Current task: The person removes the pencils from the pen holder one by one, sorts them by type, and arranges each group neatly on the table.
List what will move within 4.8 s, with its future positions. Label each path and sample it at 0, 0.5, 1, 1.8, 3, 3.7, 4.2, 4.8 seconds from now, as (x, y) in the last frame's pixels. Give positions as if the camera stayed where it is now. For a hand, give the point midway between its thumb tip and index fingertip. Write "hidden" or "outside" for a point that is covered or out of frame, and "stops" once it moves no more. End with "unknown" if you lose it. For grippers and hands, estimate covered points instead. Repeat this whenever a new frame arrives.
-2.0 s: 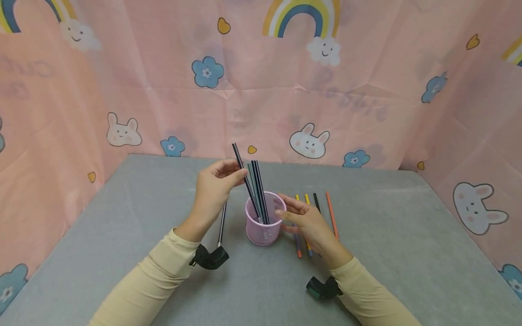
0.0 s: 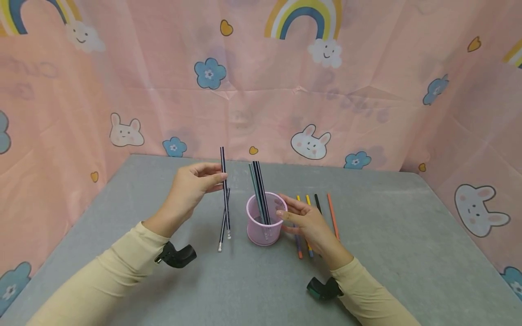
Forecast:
dark striped pencil: (226, 193) (219, 204) (213, 210) (211, 214) (209, 217) (207, 225) stops
left hand: (233, 171) (231, 182) (228, 189) (225, 196) (223, 200) (239, 184) (254, 182) (261, 177)

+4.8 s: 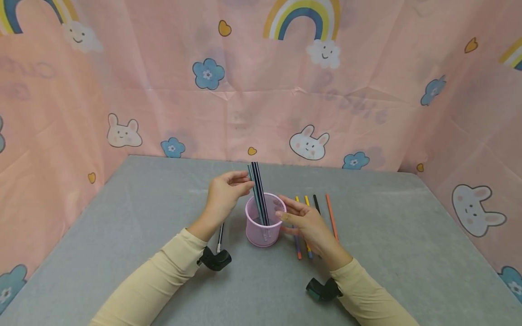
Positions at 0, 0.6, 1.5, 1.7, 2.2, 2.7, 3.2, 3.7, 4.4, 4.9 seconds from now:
green striped pencil: (255, 196) (255, 195) (250, 188) (250, 185) (246, 180) (237, 174) (219, 177) (213, 193) (200, 200) (199, 207)
left hand: (260, 178) (261, 177) (254, 164) (254, 160) (248, 155) (236, 146) (222, 149) (225, 165) (214, 171) (213, 181)

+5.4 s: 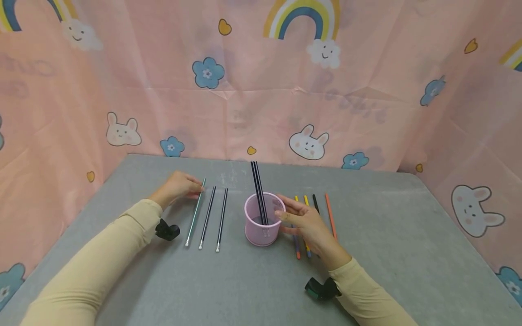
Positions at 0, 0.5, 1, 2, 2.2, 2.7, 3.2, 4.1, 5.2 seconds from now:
dark striped pencil: (258, 193) (258, 193) (258, 193) (258, 193) (258, 193) (258, 193) (258, 193) (254, 191) (246, 173)
left hand: (212, 187) (212, 191) (211, 192) (224, 179) (235, 178) (254, 178) (262, 176) (261, 173) (249, 150)

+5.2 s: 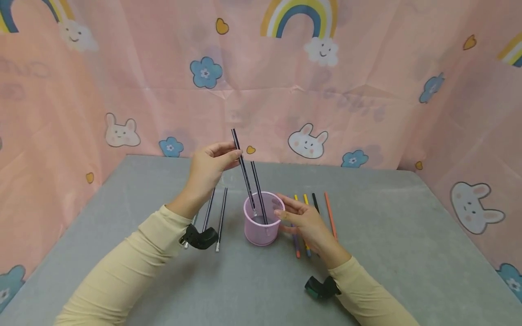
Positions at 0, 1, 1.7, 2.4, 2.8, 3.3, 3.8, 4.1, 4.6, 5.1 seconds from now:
dark striped pencil: (245, 173) (218, 179) (198, 194) (186, 208) (184, 211) (185, 213) (186, 216) (187, 211) stops
left hand: (248, 149) (225, 152) (213, 167) (203, 183) (201, 188) (201, 193) (200, 195) (202, 185) (235, 183) (257, 182)

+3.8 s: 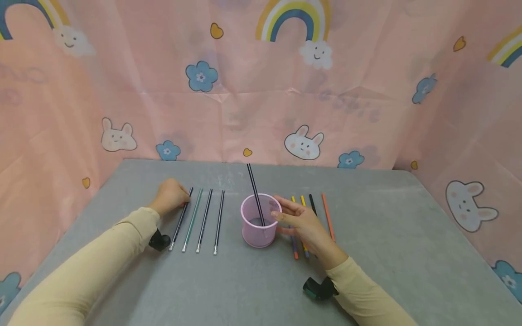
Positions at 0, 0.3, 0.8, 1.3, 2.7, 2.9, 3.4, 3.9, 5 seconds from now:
dark striped pencil: (256, 195) (256, 195) (256, 195) (256, 195) (247, 187) (246, 184) (232, 176) (213, 176) (177, 200)
left hand: (197, 198) (200, 188) (232, 185) (254, 184) (253, 169) (249, 164) (234, 156) (218, 156) (192, 175)

